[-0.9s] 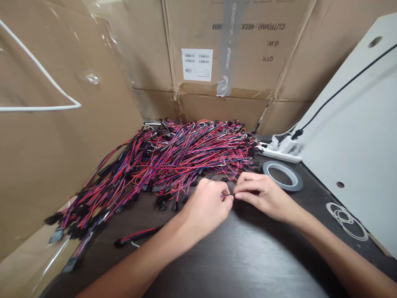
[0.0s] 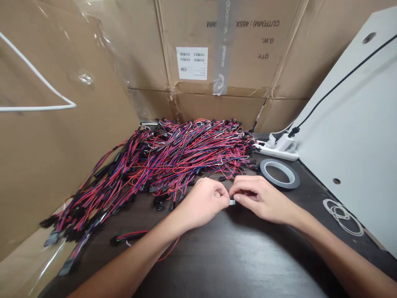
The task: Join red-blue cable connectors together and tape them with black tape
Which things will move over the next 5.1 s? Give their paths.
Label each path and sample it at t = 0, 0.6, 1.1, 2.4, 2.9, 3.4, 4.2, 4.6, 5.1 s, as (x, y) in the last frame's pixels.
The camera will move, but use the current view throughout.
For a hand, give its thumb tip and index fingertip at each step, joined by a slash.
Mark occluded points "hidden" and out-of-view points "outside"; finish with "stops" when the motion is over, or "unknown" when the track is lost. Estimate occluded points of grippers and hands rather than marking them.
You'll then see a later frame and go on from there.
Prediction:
red-blue cable bundle with black connectors: (179, 228) (186, 224) (187, 225) (184, 228) (185, 229) (186, 229) (185, 229) stops
short strip of black tape: (233, 201) (233, 201) (229, 197) (233, 196) (234, 194) (235, 189) (233, 186) (233, 185) (230, 187)
left hand: (225, 201)/(228, 208) (231, 204)/(221, 203) (231, 186)/(222, 199) (226, 196)/(230, 197) (229, 195)/(232, 193) (236, 196)/(234, 195) (233, 189)/(230, 194) (233, 187)/(231, 193) (227, 188)/(226, 194)
right hand: (236, 193)/(231, 201) (238, 198)/(232, 203) (232, 194)/(236, 199) (240, 194)/(240, 200) (233, 192)/(240, 197) (235, 182)/(241, 193) (234, 192)/(232, 184) (232, 189)/(237, 193) (231, 188)/(235, 194)

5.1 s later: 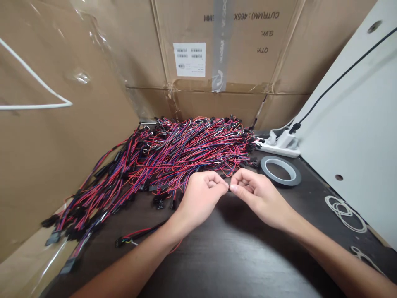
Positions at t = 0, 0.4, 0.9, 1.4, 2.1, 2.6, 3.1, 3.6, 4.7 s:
red-blue cable bundle with black connectors: (181, 228) (180, 229) (183, 229) (182, 228) (186, 224) (190, 226) (190, 225) (183, 228) (184, 227)
short strip of black tape: (229, 185) (225, 188) (225, 189) (231, 191) (231, 194) (232, 198) hidden hidden hidden
left hand: (226, 186)/(225, 192) (224, 188)/(227, 192) (225, 185)/(221, 193) (233, 191)/(227, 189) (231, 191)/(228, 201) (230, 198)/(222, 204) (234, 195)/(232, 211) (232, 193)/(227, 209) (232, 190)/(230, 202)
right hand: (230, 186)/(235, 192) (229, 191)/(230, 195) (230, 191)/(227, 196) (233, 188)/(229, 197) (238, 190)/(228, 197) (233, 198)/(231, 201) (234, 193)/(232, 203) (236, 190)/(237, 199) (236, 190)/(232, 197)

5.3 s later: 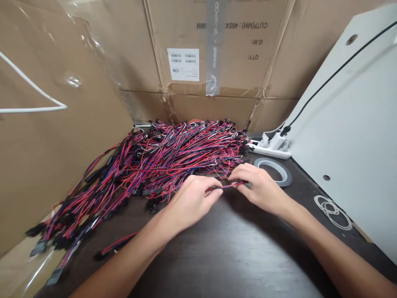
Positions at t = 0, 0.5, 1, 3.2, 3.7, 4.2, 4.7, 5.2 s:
red-blue cable bundle with black connectors: (175, 220) (170, 220) (173, 219) (175, 218) (173, 215) (159, 230) (173, 226) (208, 186)
left hand: (219, 190)/(222, 194) (213, 195)/(213, 202) (216, 190)/(218, 192) (220, 203)/(217, 205) (216, 199)/(214, 200) (206, 194)/(217, 184) (210, 200)/(219, 195) (207, 193)/(206, 200)

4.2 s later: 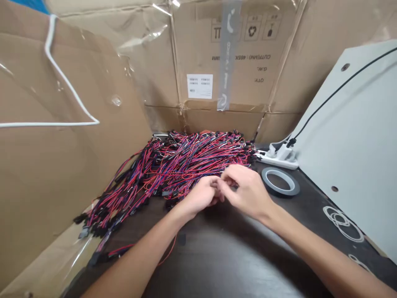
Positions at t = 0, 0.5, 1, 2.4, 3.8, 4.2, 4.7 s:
red-blue cable bundle with black connectors: (180, 223) (189, 223) (220, 190) (227, 203) (223, 205) (225, 204) (226, 210)
left hand: (219, 196)/(228, 188) (223, 202)/(230, 199) (220, 196)/(219, 203) (224, 205)/(228, 212) (220, 206)/(224, 205) (221, 208)/(225, 209) (228, 218)/(232, 216)
right hand: (219, 185)/(220, 192) (237, 193)/(234, 199) (261, 180)/(260, 186) (238, 198)/(237, 205) (237, 205)/(239, 211) (237, 203)/(236, 206) (238, 202)/(241, 211)

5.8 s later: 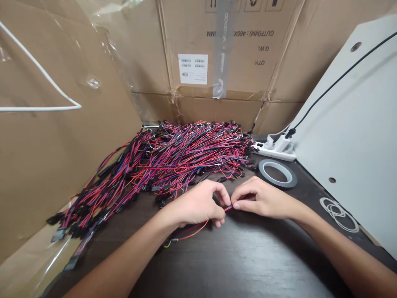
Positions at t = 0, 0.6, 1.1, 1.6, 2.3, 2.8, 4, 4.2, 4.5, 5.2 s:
red-blue cable bundle with black connectors: (223, 211) (221, 214) (228, 209) (233, 206) (235, 203) (226, 205) (225, 199) (226, 202) (222, 209) (218, 211)
left hand: (223, 219)/(228, 208) (230, 217)/(231, 214) (234, 212)/(233, 219) (239, 210)/(236, 215) (237, 211)/(233, 214) (226, 209)/(223, 212) (222, 202)/(228, 200) (233, 201)/(235, 203) (236, 196)/(233, 197) (228, 204)/(233, 196)
right hand: (232, 205)/(231, 211) (233, 204)/(236, 212) (242, 196)/(244, 204) (250, 189)/(253, 197) (259, 181)/(261, 187) (252, 188)/(251, 191) (240, 190)/(238, 199) (235, 197)/(233, 206) (233, 197)/(233, 210) (231, 201)/(228, 210)

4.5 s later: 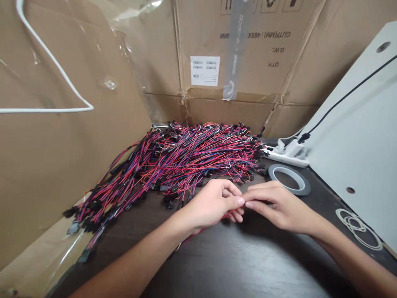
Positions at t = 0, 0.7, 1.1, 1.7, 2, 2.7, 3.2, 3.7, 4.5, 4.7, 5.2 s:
left hand: (246, 201)/(243, 202) (238, 208)/(243, 201) (236, 218)/(244, 210) (233, 215)/(241, 202) (232, 214)/(241, 203) (232, 215)/(240, 208) (233, 215)/(235, 214) (233, 212)/(230, 214) (231, 227)/(220, 227) (234, 227)/(221, 227) (234, 224)/(222, 218)
right hand: (244, 202)/(242, 215) (241, 205)/(238, 215) (242, 208)/(237, 217) (244, 206)/(242, 214) (242, 208)/(243, 216) (238, 212)/(242, 220) (242, 209)/(243, 216) (239, 209)/(241, 216) (242, 206)/(247, 214) (246, 203)/(250, 210) (251, 202)/(255, 208)

